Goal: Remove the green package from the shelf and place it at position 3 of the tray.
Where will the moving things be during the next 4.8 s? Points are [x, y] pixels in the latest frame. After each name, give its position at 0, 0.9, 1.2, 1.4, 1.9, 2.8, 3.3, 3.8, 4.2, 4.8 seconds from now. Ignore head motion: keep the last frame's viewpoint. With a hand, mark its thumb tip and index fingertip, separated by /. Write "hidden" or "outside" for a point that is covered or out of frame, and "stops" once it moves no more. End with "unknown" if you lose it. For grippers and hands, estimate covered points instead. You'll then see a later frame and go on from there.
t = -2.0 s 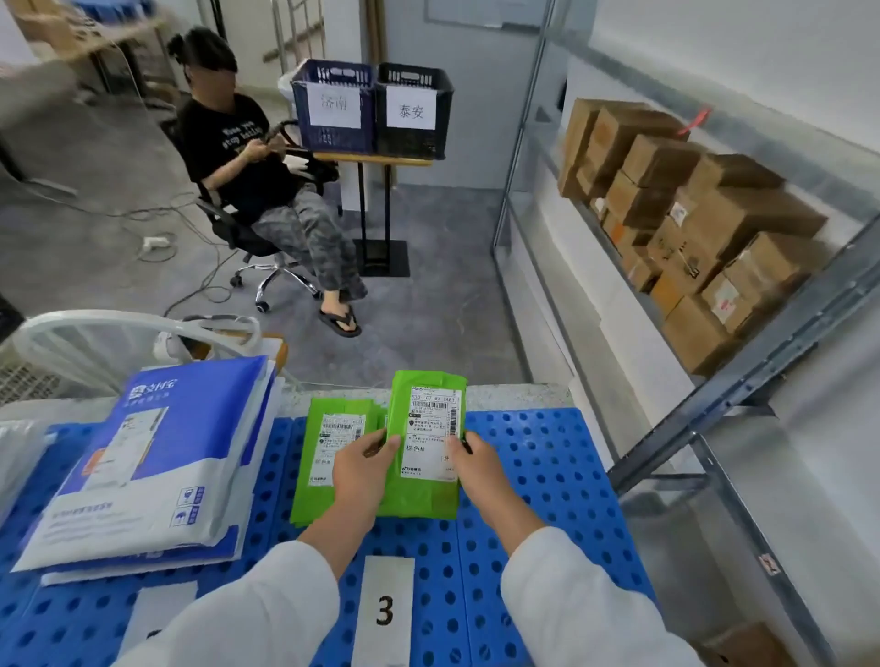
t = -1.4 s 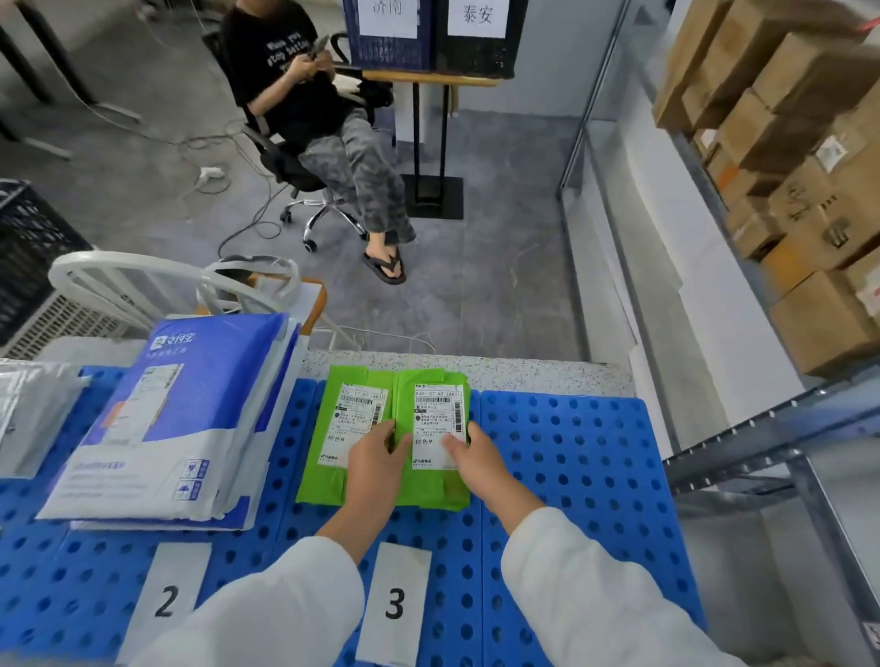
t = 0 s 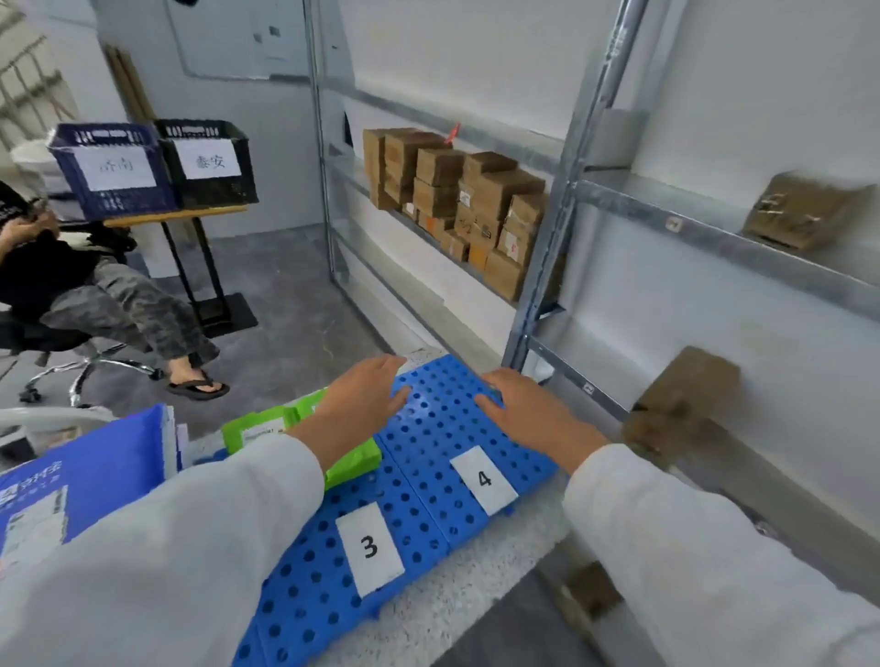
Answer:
left hand: [410, 381]/[405, 349] outside unknown
right hand: [475, 392]/[478, 373] outside unknown

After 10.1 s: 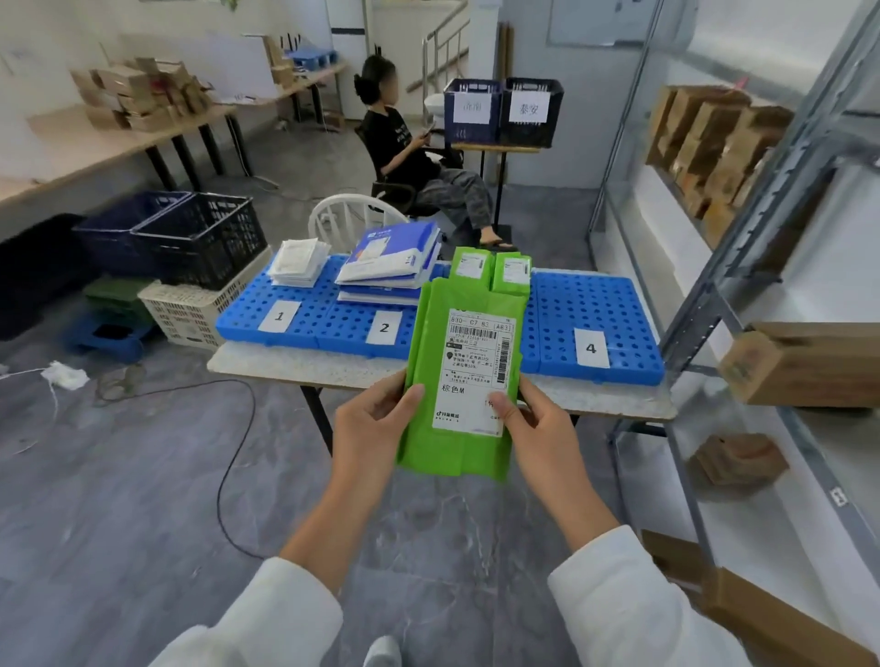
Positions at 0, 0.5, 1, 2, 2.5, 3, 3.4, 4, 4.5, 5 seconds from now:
green package with white label: [467, 377] [403, 297] [415, 273] [488, 219] [468, 198] [499, 203] [511, 227] [514, 254] [511, 272] [514, 274]
green package with white label: hidden hidden hidden hidden hidden [484, 239] [482, 262] [470, 291] [468, 299] [477, 299]
left hand: [421, 389]/[416, 367] [365, 307]/[359, 291] [383, 277]/[377, 269] [465, 221]/[461, 211] [440, 199]/[439, 197] [474, 204]/[474, 203] [485, 226]/[484, 217] [467, 248]/[469, 251] [462, 256]/[460, 256] [475, 233]/[474, 227]
right hand: [493, 393]/[494, 366] [409, 313]/[430, 288] [425, 282]/[436, 268] [495, 227]/[503, 214] [475, 199]/[481, 191] [507, 205]/[511, 202] [520, 229]/[523, 223] [526, 253]/[526, 251] [521, 269]/[524, 268] [525, 241]/[533, 238]

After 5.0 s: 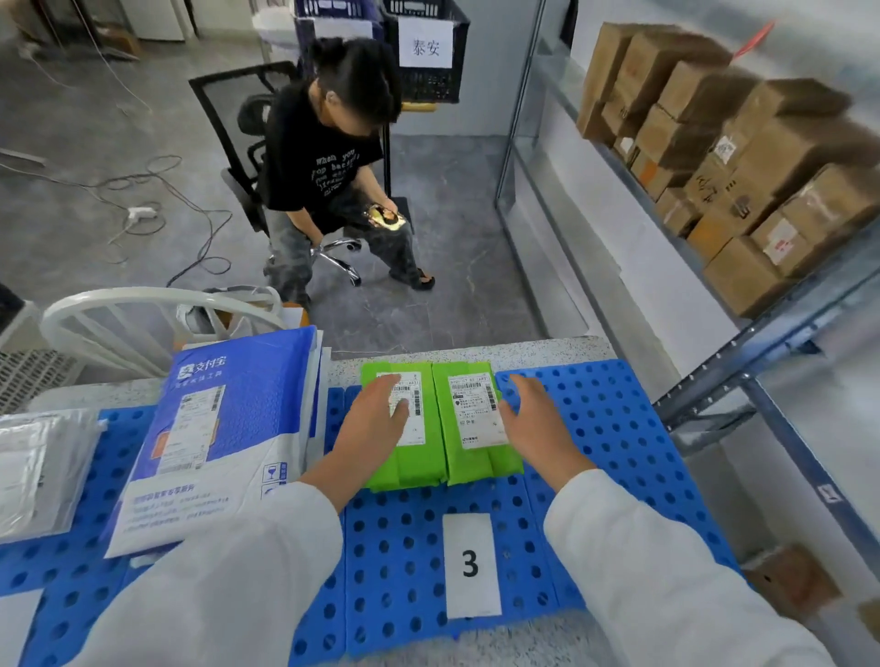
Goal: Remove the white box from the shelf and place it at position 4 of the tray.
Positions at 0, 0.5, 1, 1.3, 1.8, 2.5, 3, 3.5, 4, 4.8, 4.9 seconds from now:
left hand: [404, 398]/[397, 372] [639, 357]/[640, 286] unknown
right hand: [503, 398]/[510, 378] [731, 368]/[750, 331] unknown

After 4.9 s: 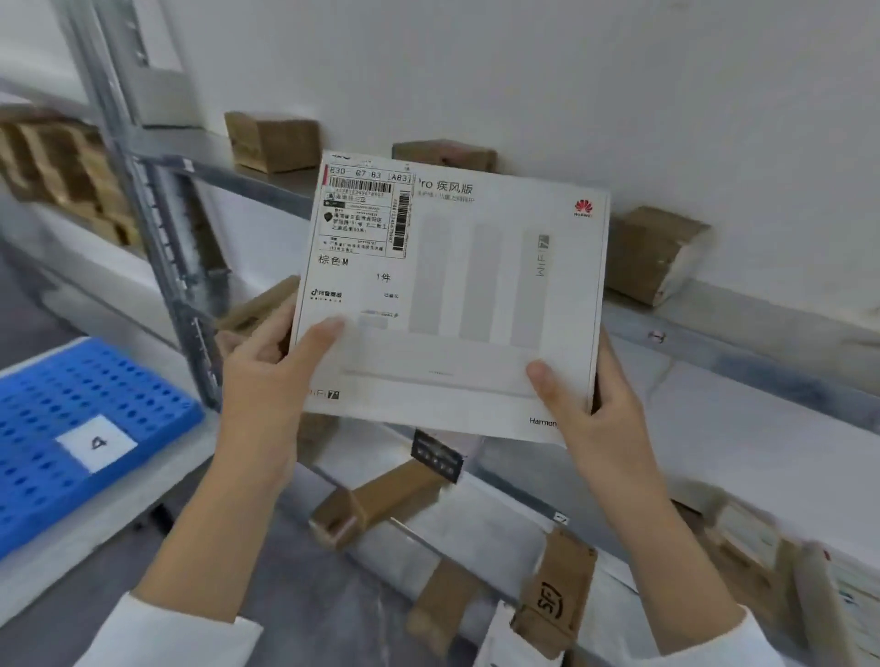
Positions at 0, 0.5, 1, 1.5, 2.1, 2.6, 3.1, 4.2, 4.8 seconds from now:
large white router box: [450, 296] [78, 387] outside outside outside [6, 325] [14, 352] [12, 363] [12, 363]
left hand: [340, 320]/[328, 288] outside outside outside outside outside outside outside [33, 321]/[32, 271]
right hand: [535, 363]/[565, 304] [177, 416]/[214, 349] [1, 424]/[38, 360] outside/[22, 302] [52, 293]/[65, 267] [77, 316]/[77, 299] [75, 339]/[71, 329] [32, 343]/[46, 326] [88, 303]/[102, 272]

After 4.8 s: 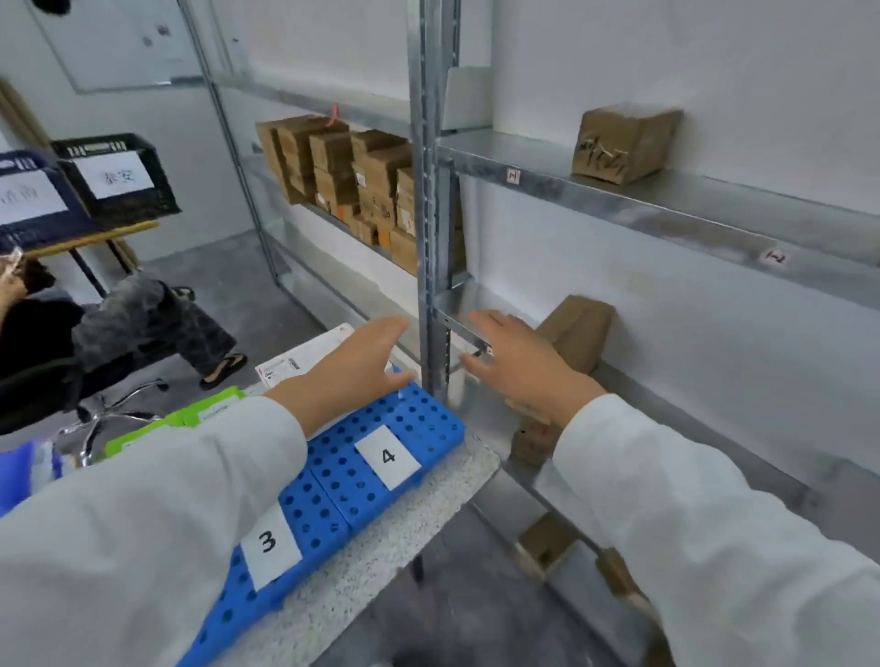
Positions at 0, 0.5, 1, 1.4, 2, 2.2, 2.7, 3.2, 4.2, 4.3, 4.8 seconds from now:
left hand: [418, 370]/[411, 312] [546, 457]/[552, 375] outside/[626, 608] unknown
right hand: [461, 351]/[464, 313] [627, 466]/[656, 404] outside unknown

